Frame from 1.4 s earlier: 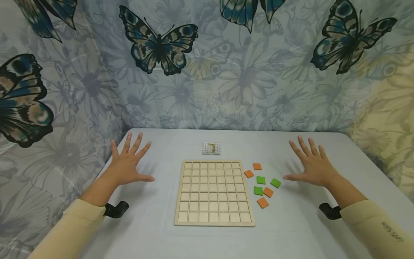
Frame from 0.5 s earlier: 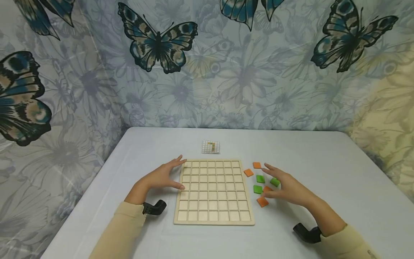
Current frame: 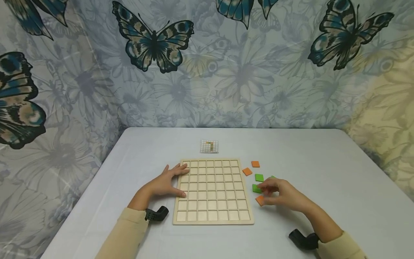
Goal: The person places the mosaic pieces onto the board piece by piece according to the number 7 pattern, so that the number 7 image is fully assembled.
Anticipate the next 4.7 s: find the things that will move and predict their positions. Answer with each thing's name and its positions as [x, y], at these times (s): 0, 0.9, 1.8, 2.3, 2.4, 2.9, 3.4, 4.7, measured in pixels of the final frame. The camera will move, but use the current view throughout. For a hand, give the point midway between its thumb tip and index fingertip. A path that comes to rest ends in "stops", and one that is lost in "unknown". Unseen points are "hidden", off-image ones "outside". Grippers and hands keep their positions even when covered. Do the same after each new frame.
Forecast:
orange square tile: [261, 201] [262, 201] [254, 191] [240, 180] [237, 178] [219, 171] [204, 166] [202, 169]
right hand: [265, 197] [268, 204] [261, 193] [247, 182] [243, 180] [224, 172] [208, 167] [207, 170]

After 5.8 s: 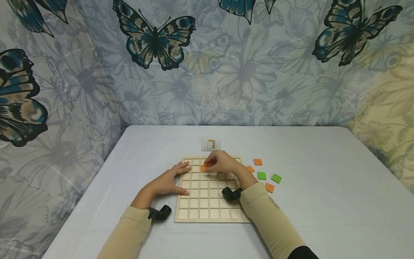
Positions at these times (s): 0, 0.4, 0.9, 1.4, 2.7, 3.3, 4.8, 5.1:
green square tile: [259, 187] [259, 187] [259, 187] [259, 187] [259, 186] [258, 186] [229, 172] [220, 168]
right hand: [209, 168] [220, 166] [239, 173] [254, 180] [265, 189] [266, 187] [236, 173] [227, 169]

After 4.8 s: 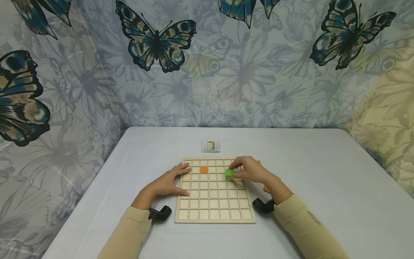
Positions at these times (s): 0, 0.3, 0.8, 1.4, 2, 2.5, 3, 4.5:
green square tile: [229, 173] [221, 169] [212, 165] [211, 168] stops
right hand: [236, 173] [227, 170] [218, 165] [217, 169] [218, 170] [217, 170] [219, 165] [264, 181]

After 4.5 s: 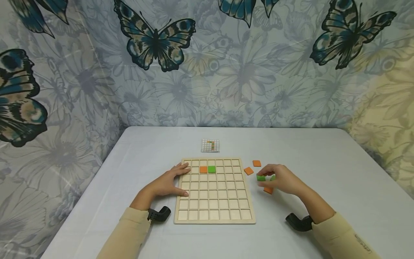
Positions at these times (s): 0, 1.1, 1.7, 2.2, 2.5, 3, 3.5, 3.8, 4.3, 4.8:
orange square tile: [268, 189] [268, 189] [268, 189] [266, 187] [263, 185] [256, 178] [240, 170] [236, 167] [224, 166] [220, 165]
right hand: [264, 181] [276, 192] [275, 193] [273, 189] [270, 187] [262, 180] [247, 171] [242, 168] [230, 167] [225, 166]

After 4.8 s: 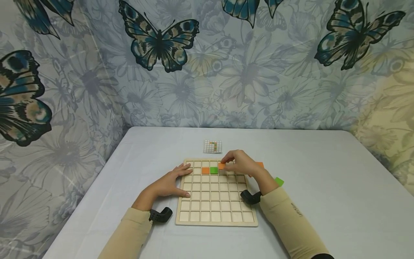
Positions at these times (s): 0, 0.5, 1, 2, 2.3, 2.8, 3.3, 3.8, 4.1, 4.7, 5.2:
right hand: [227, 167] [227, 170] [227, 171] [245, 170] [257, 174] [273, 177] [286, 182] [289, 185] [287, 185] [288, 184] [283, 179]

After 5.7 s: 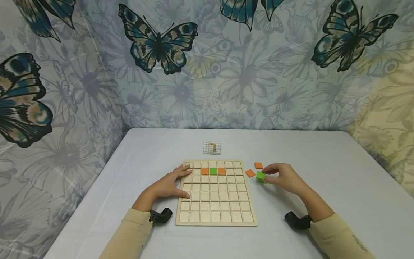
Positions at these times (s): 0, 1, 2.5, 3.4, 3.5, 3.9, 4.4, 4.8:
green square tile: [261, 176] [232, 173] [223, 178] stops
right hand: [269, 177] [239, 174] [229, 180] [232, 176] [235, 174] [246, 171] [253, 171] [256, 173]

